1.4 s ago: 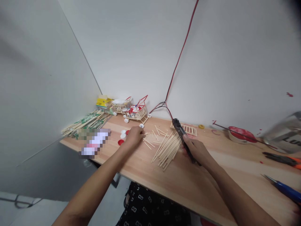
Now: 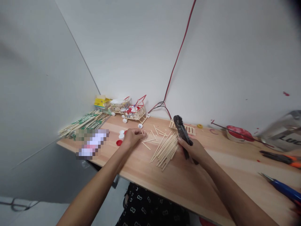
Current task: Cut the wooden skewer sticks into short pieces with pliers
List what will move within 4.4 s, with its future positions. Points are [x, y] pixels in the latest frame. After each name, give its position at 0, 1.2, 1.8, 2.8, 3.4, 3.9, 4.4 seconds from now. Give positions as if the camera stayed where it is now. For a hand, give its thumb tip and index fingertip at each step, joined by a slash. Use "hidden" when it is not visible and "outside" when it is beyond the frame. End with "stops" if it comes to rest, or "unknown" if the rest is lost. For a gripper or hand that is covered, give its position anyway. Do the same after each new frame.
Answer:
black cutting pliers: [183, 134] [189, 132] [188, 132] [186, 134] [184, 134] [186, 133] [186, 133]
short wooden stick: [142, 133] [177, 152] [178, 148] [175, 145] [167, 145] [134, 134] [134, 135]
left hand: [149, 135]/[146, 137] [181, 154]/[182, 155] [179, 152]/[180, 156] [178, 148]/[178, 151] [169, 144]/[168, 149] [133, 136]/[131, 139] [139, 137]/[138, 141]
right hand: [178, 138]/[183, 149] [180, 139]/[183, 145] [178, 137]/[181, 143] [176, 142]/[177, 140] [177, 141]/[176, 138] [178, 138]/[177, 138] [178, 138]/[178, 141]

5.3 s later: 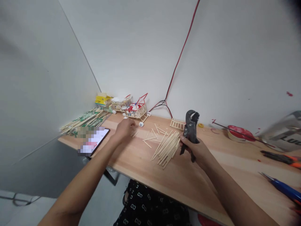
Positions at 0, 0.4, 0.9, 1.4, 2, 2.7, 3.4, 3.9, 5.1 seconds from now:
short wooden stick: hidden hidden [159, 126] [172, 138] [178, 142] [179, 144] [180, 143] [180, 142] [168, 130]
left hand: [135, 127]/[136, 128] [131, 127]/[133, 129] [169, 135]/[165, 132] [178, 140]/[173, 138] [178, 143]/[176, 147] [180, 142]/[178, 146] [182, 148]/[182, 151] [181, 145]/[183, 152] [168, 135]/[166, 139]
right hand: [180, 136]/[181, 140] [180, 137]/[179, 139] [179, 138]/[179, 141] [178, 139]/[179, 143] [180, 136]/[181, 137] [180, 135]/[181, 139] [181, 136]/[183, 143] [181, 136]/[182, 143] [186, 138]/[183, 147]

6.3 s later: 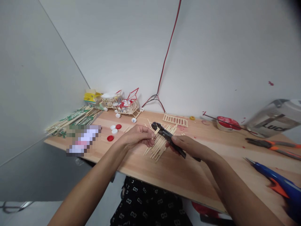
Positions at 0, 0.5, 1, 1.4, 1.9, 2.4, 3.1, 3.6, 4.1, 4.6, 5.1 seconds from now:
black cutting pliers: [168, 136] [167, 136] [167, 136] [167, 135] [168, 131] [170, 128] [173, 125] [174, 123] [175, 123] [177, 124] [176, 125]
short wooden stick: [157, 132] [156, 131] [156, 131] [157, 130] [159, 129] [162, 126] [165, 122] [166, 121] [169, 119] [170, 118] [167, 120]
left hand: [156, 136]/[154, 139] [156, 136]/[154, 139] [155, 136]/[153, 138] [157, 135]/[155, 137] [160, 132]/[157, 135] [163, 129]/[160, 130] [166, 125]/[164, 126] [165, 124]/[165, 125] [168, 122]/[166, 124] [168, 122]/[167, 123] [166, 123]/[165, 124]
right hand: [171, 137]/[168, 148] [170, 137]/[168, 149] [169, 137]/[169, 149] [169, 136]/[174, 149] [169, 133]/[176, 147] [172, 131]/[178, 144] [175, 128]/[180, 141] [177, 127]/[181, 141] [178, 127]/[181, 139] [176, 129]/[179, 137] [173, 132]/[178, 138]

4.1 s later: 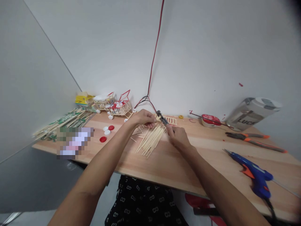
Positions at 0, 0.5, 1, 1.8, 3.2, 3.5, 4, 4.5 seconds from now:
short wooden stick: [158, 119] [158, 117] [157, 119] [155, 119] [152, 119] [151, 119] [150, 122] [120, 126]
left hand: [157, 121]/[156, 123] [157, 121]/[156, 122] [156, 122]/[155, 123] [155, 122]/[154, 124] [153, 120]/[152, 122] [152, 120]/[152, 123] [152, 124]/[153, 124] [117, 128]/[118, 130]
right hand: [167, 126]/[170, 136] [164, 127]/[168, 135] [162, 130]/[167, 136] [162, 129]/[166, 137] [160, 127]/[165, 134] [159, 127]/[165, 134] [163, 125]/[167, 132] [162, 128]/[168, 136]

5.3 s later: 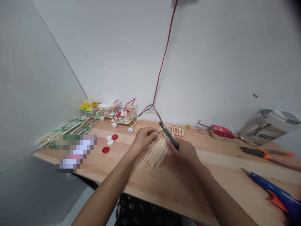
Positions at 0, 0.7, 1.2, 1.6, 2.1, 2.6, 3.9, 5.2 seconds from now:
black cutting pliers: [170, 136] [170, 134] [184, 132] [179, 131] [169, 133] [167, 134] [166, 139] [169, 139]
short wooden stick: [159, 131] [159, 128] [193, 119] [177, 117] [158, 126] [157, 128] [154, 130] [160, 132]
left hand: [160, 133]/[161, 134] [160, 133]/[161, 133] [180, 159]/[177, 142] [178, 157]/[178, 142] [157, 129]/[159, 130] [155, 130]/[157, 133] [154, 132]/[155, 135] [157, 135]/[157, 142]
right hand: [168, 141]/[175, 150] [167, 139]/[172, 148] [178, 130]/[175, 141] [172, 131]/[173, 143] [165, 139]/[169, 148] [167, 142]/[166, 143] [168, 151]/[159, 148] [174, 153]/[162, 146]

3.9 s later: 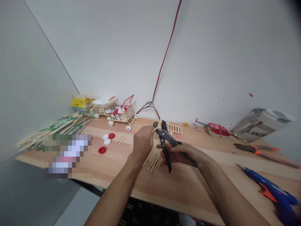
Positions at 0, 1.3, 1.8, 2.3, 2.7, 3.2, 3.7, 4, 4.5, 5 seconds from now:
black cutting pliers: [168, 138] [172, 138] [171, 139] [174, 135] [169, 135] [168, 136] [168, 135] [166, 138] [163, 141] [162, 142]
short wooden stick: [155, 129] [161, 131] [160, 128] [154, 125] [159, 133] [158, 136] [139, 127] [141, 137] [145, 136] [143, 138]
left hand: [155, 130]/[156, 134] [158, 134]/[159, 141] [158, 135]/[158, 141] [154, 132]/[154, 137] [160, 139]/[161, 143] [158, 140]/[159, 144] [141, 132]/[140, 137] [146, 146]/[143, 144] [158, 144]/[152, 146] [157, 142]/[149, 145]
right hand: [170, 151]/[160, 147] [178, 153]/[164, 145] [175, 154]/[164, 148] [175, 148]/[170, 144] [171, 146]/[166, 143] [173, 145]/[170, 129] [178, 144]/[170, 128] [178, 144]/[171, 126] [175, 145]/[165, 130] [175, 145]/[165, 131]

